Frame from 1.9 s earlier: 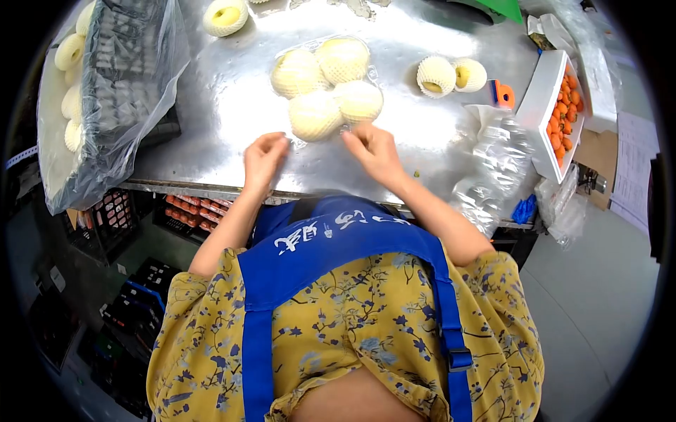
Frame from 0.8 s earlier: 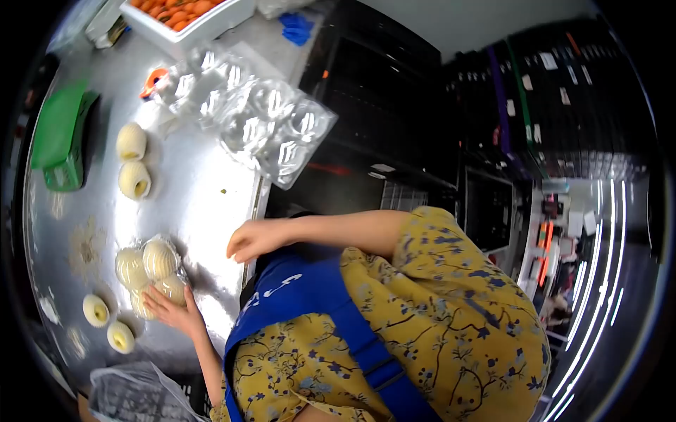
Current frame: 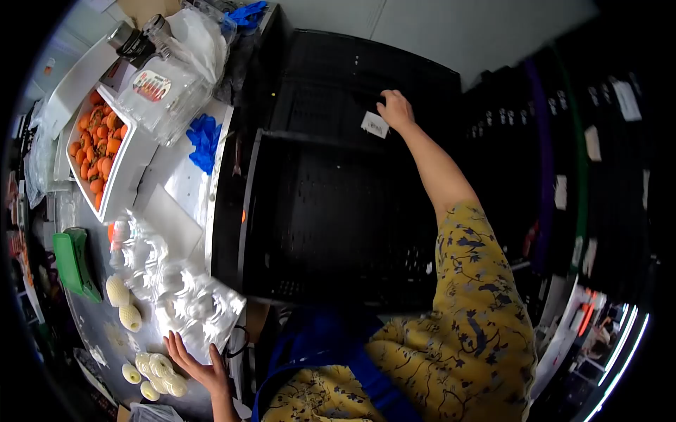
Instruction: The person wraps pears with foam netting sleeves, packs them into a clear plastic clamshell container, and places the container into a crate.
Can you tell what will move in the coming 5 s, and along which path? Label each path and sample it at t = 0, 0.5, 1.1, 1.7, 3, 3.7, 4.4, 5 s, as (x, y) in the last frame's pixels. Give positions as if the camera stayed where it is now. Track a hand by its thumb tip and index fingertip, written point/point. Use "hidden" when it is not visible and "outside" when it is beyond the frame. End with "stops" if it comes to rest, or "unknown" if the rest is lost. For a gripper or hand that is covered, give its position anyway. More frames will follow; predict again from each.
clear clamshell pack of four netted pears: (161, 373) (161, 373) (161, 373) (161, 373) (161, 373) (161, 373) (167, 364) (205, 324)
black folding crate: (364, 93) (364, 102) (387, 81) (379, 90) (376, 74) (346, 71) stops
left hand: (206, 345)/(174, 335) (307, 157)/(314, 122) (383, 84)/(368, 90) (352, 142)/(353, 136) (295, 83)/(289, 58) (153, 387)/(141, 384) (145, 369)/(151, 365) (163, 383)/(163, 362)
right hand: (377, 106)/(382, 95) (390, 54)/(392, 45) (404, 25)/(412, 14) (407, 26)/(414, 16) (473, 107)/(478, 106) (229, 368)/(219, 365) (175, 370)/(177, 363) (216, 377)/(207, 348)

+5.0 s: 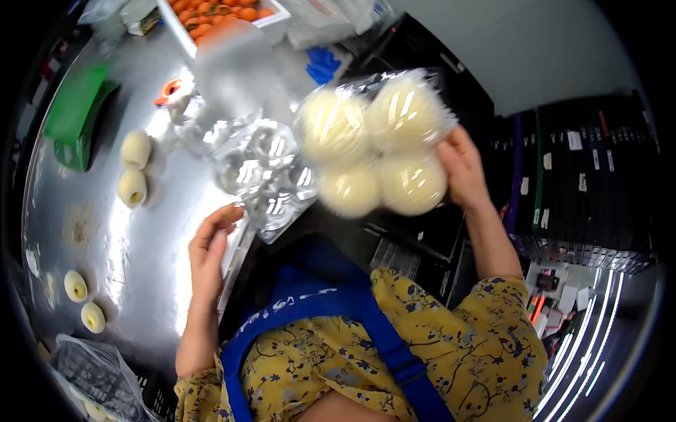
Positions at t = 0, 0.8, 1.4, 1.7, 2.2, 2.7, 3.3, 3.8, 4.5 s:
clear clamshell pack of four netted pears: (373, 146) (437, 134) (415, 146) (425, 148) (428, 163) (383, 131) (370, 122) (368, 126) (342, 177)
left hand: (248, 222)/(252, 197) (396, 140)/(374, 132) (377, 154)/(378, 154) (388, 148)/(387, 155) (395, 156)/(393, 166) (372, 182)/(367, 180) (344, 194)/(339, 190) (335, 209)/(331, 205) (157, 315)/(150, 305)
right hand: (454, 137)/(442, 125) (472, 134)/(462, 127) (453, 149)/(445, 148) (460, 152)/(451, 153) (459, 160)/(455, 166) (389, 127)/(390, 127) (379, 114)/(378, 114) (382, 119)/(382, 111) (281, 129)/(270, 109)

